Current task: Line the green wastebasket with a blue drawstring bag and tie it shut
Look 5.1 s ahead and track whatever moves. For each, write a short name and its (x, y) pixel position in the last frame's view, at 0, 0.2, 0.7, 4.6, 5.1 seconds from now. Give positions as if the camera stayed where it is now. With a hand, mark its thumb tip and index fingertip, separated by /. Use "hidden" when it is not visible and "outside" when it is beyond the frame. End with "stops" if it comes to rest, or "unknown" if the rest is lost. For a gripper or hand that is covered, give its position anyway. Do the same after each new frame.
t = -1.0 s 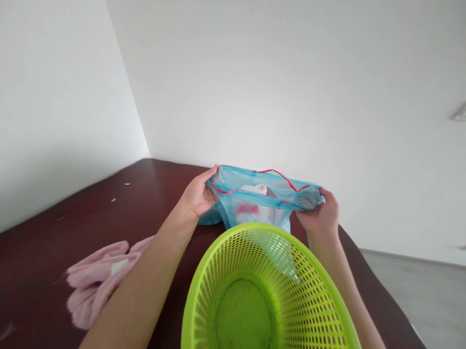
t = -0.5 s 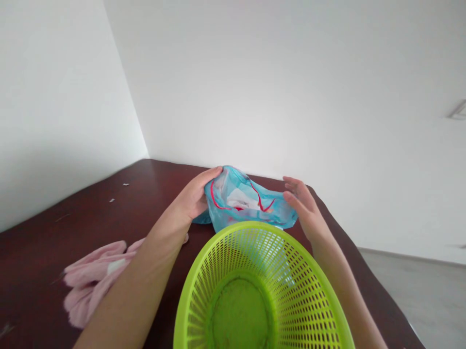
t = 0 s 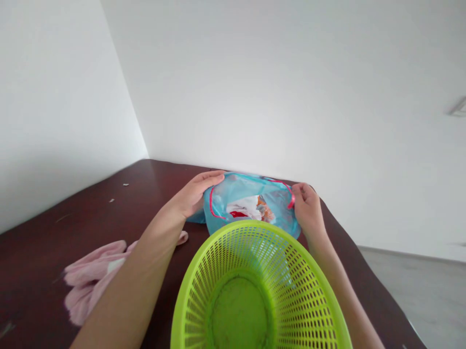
blue drawstring bag: (251, 199) (257, 202) (255, 201) (260, 194) (260, 194)
crumpled white printed plastic bags: (249, 209) (260, 215) (260, 213) (249, 201) (253, 203)
right hand: (289, 186)/(289, 195) (297, 180)/(297, 191) (290, 182)/(292, 191) unknown

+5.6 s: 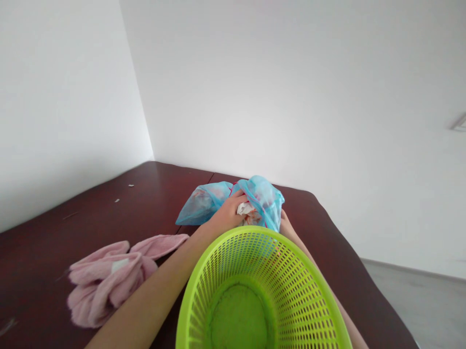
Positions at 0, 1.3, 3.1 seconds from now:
blue drawstring bag: (264, 201) (274, 215) (242, 184)
crumpled white printed plastic bags: (251, 209) (192, 166) (139, 218)
left hand: (252, 213)/(261, 207) (186, 169)/(175, 157) (216, 181)/(233, 187)
right hand: (268, 199)/(266, 202) (323, 208)/(319, 213) (205, 237)/(245, 142)

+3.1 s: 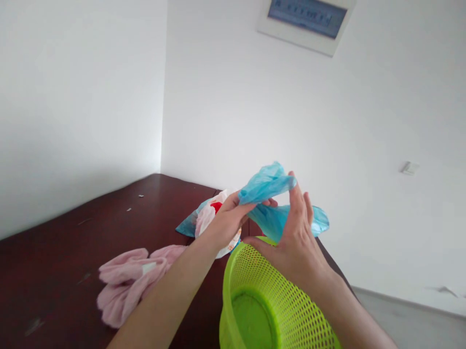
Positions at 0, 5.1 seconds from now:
blue drawstring bag: (277, 202) (340, 284)
crumpled white printed plastic bags: (215, 218) (270, 223)
left hand: (263, 199)/(267, 203) (263, 239)/(266, 218)
right hand: (245, 236)/(287, 182) (264, 213)/(262, 212)

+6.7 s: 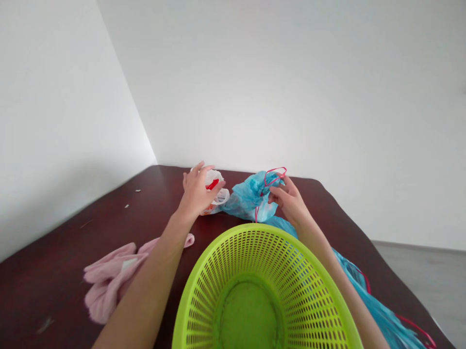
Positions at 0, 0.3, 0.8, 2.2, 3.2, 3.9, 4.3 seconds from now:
crumpled white printed plastic bags: (214, 191) (181, 196) stops
blue drawstring bag: (253, 197) (256, 199) (257, 199) (237, 198) (241, 201) (238, 209) (236, 204)
left hand: (222, 184)/(214, 170) (250, 201)/(250, 197) (251, 200)/(250, 193) (201, 170)/(207, 170) (230, 175)/(242, 176) (225, 176)/(231, 183) (232, 172)/(245, 171)
right hand: (268, 187)/(271, 177) (258, 195)/(265, 178) (266, 187)/(270, 175) (297, 178)/(301, 182) (269, 191)/(268, 189) (281, 186)/(266, 200) (254, 208)/(253, 197)

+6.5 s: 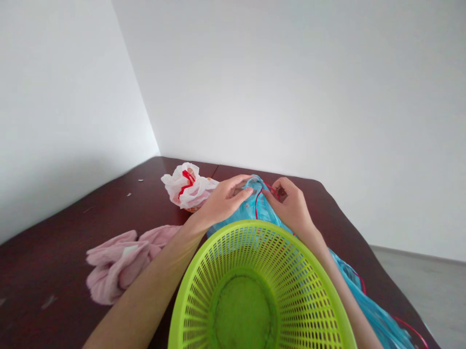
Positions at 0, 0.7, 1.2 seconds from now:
left hand: (255, 190)/(258, 181) (272, 204)/(269, 189) (252, 187)/(254, 181)
right hand: (264, 190)/(274, 197) (260, 206)/(256, 210) (269, 192)/(264, 186)

